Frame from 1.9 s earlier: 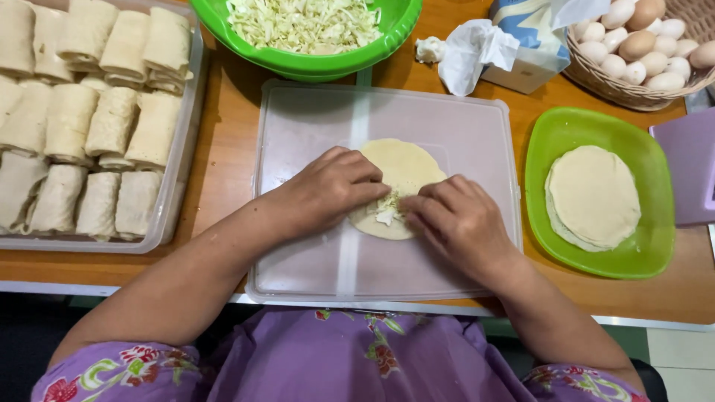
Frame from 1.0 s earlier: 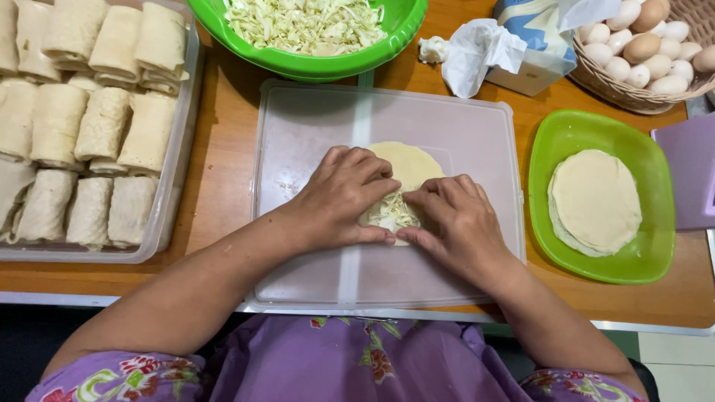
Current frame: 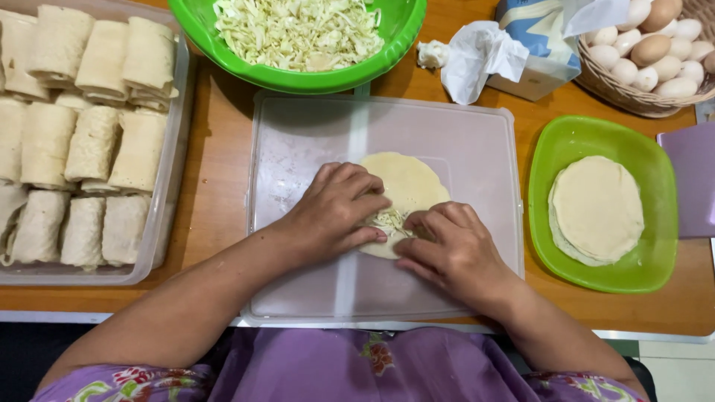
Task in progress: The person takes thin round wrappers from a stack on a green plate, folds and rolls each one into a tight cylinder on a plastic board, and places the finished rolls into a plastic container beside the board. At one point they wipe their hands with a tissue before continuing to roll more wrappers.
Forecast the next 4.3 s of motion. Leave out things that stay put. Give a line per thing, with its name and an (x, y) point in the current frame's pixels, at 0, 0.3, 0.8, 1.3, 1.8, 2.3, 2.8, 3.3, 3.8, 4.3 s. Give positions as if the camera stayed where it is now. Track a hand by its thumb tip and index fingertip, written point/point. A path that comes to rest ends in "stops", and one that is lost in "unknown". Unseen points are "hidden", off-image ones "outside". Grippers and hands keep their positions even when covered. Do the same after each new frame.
round wrapper with cabbage filling: (397, 205) (396, 207) (397, 205) (396, 202) (398, 196) (398, 197) (391, 193) stops
left hand: (381, 242)/(388, 205) (365, 250)/(371, 215) (351, 239)/(352, 227) (362, 269)/(366, 232) (381, 221)/(383, 212) (378, 213)/(388, 204) (395, 259)/(410, 230) (396, 276)/(420, 230) (393, 279)/(427, 230) (394, 280)/(420, 228)
right hand: (401, 265)/(402, 248) (398, 269)/(398, 251) (400, 260)/(400, 248) (404, 244)/(408, 235) (412, 219)/(416, 216) (409, 218)/(412, 210) (418, 216)/(415, 205) (434, 253)/(448, 229) (442, 232)/(440, 222) (444, 227)/(444, 219)

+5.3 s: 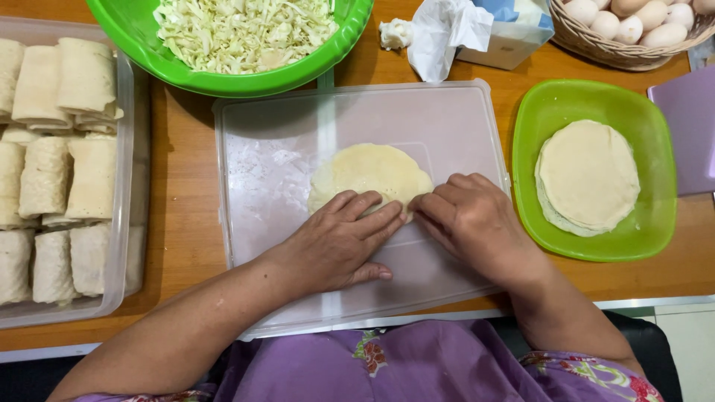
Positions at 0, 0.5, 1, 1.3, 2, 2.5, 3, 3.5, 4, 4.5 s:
round wrapper with cabbage filling: (372, 181) (368, 178) (362, 176) (360, 174) (363, 172) (361, 179) stops
left hand: (389, 279)/(400, 215) (386, 272)/(400, 197) (378, 262)/(388, 180) (375, 256)/(389, 184) (374, 239)/(383, 198) (374, 232)/(384, 224) (374, 228)/(392, 216) (372, 226)/(386, 214) (373, 224)/(383, 215) (379, 237)/(390, 208)
right hand: (419, 217)/(419, 207) (413, 223)/(402, 206) (401, 231)/(388, 219) (390, 230)/(377, 215) (386, 222)/(386, 212) (395, 213)/(400, 199) (417, 175)/(411, 161) (396, 173)/(384, 159) (378, 168)/(373, 161) (405, 162)/(398, 149)

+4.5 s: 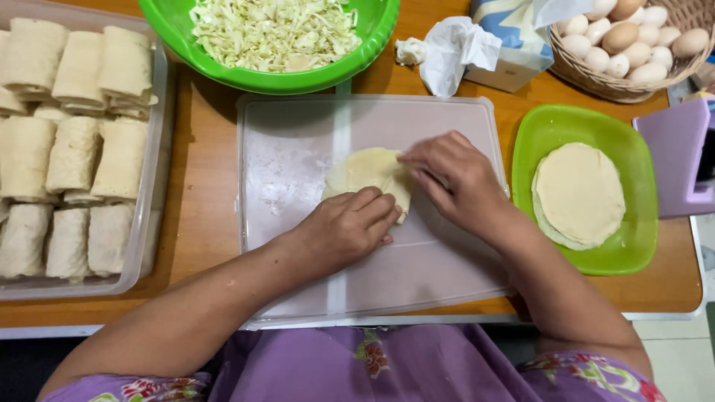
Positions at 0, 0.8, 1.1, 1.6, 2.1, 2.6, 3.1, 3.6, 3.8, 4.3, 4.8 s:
round wrapper with cabbage filling: (369, 181) (371, 186) (369, 187) (375, 186) (370, 191) (370, 190) (377, 191) stops
left hand: (386, 239)/(398, 211) (377, 230)/(394, 212) (376, 232)/(393, 213) (370, 213)/(387, 196) (331, 200)/(332, 179) (325, 221)/(325, 211) (337, 210)/(334, 202) (352, 215)/(350, 205) (361, 214)/(358, 206) (366, 215)/(369, 196) (361, 211)/(365, 190)
right hand: (414, 168)/(409, 155) (413, 198)/(407, 188) (411, 194)/(398, 179) (411, 208)/(394, 192) (372, 239)/(361, 207) (369, 235)/(354, 213) (368, 237)/(351, 214) (377, 240)/(378, 218) (379, 238)/(380, 223) (384, 233)/(390, 226) (384, 225)/(377, 195)

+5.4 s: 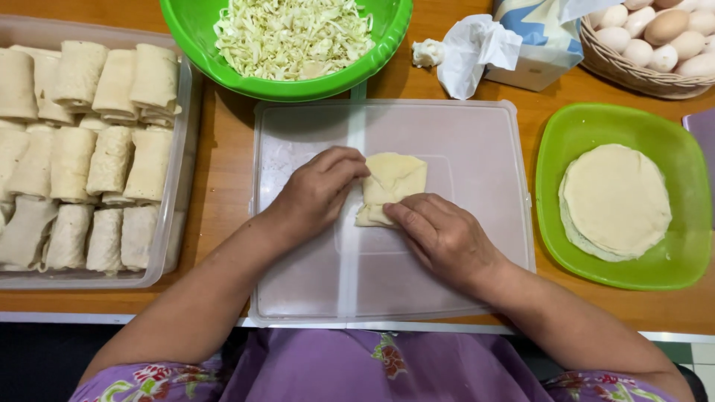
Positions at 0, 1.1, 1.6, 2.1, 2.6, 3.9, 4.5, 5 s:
left hand: (353, 181)/(362, 167) (382, 174)/(383, 166) (381, 173)/(384, 162) (364, 163)/(383, 148) (350, 217)/(353, 199) (368, 226)/(368, 204) (373, 231)/(381, 203) (379, 221)/(385, 197)
right hand: (399, 227)/(388, 207) (400, 230)/(389, 212) (396, 231)/(389, 212) (394, 235)/(390, 214) (390, 239)/(390, 213) (400, 222)/(395, 207) stops

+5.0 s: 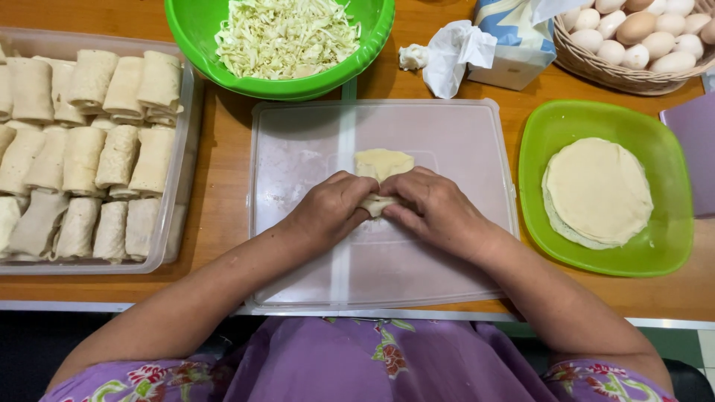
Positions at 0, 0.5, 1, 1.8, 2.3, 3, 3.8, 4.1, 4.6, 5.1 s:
left hand: (369, 215)/(373, 191) (365, 222)/(366, 200) (364, 218)/(376, 186) (372, 228)/(375, 193) (372, 215)/(375, 191) (371, 208)/(381, 176) (373, 228)/(377, 175) (373, 205)/(378, 169) (373, 197)/(378, 176) (374, 195)/(378, 172)
right hand: (389, 213)/(387, 192) (385, 218)/(381, 200) (386, 225)/(383, 200) (387, 209)/(381, 195) (388, 215)/(389, 204) (384, 207)/(384, 189) (387, 198)/(381, 180) (383, 197)/(379, 173) (390, 200)/(387, 169) (400, 190)/(397, 174)

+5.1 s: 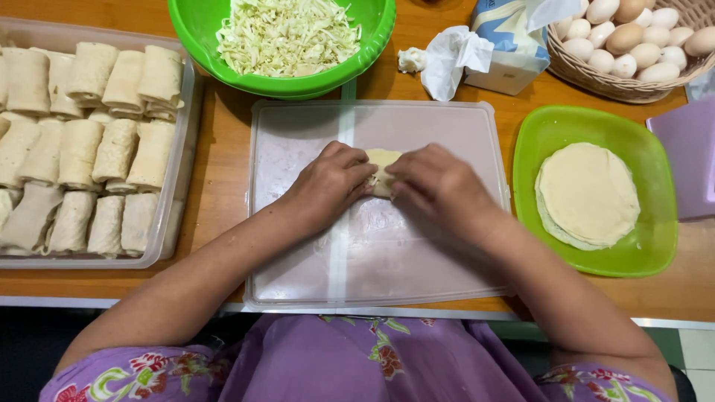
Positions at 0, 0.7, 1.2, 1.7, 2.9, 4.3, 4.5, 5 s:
left hand: (371, 193)/(375, 170) (365, 193)/(371, 169) (366, 187)/(369, 175) (367, 178)/(367, 170) (372, 198)/(370, 187) (362, 193)/(371, 181) (359, 196)/(372, 174) (361, 196)/(374, 175)
right hand: (397, 187)/(394, 171) (380, 203)/(380, 161) (379, 197)/(378, 169) (386, 191)/(379, 176) (380, 196)/(388, 183) (397, 194)/(386, 179) (390, 195)/(385, 180) (391, 191)/(392, 179)

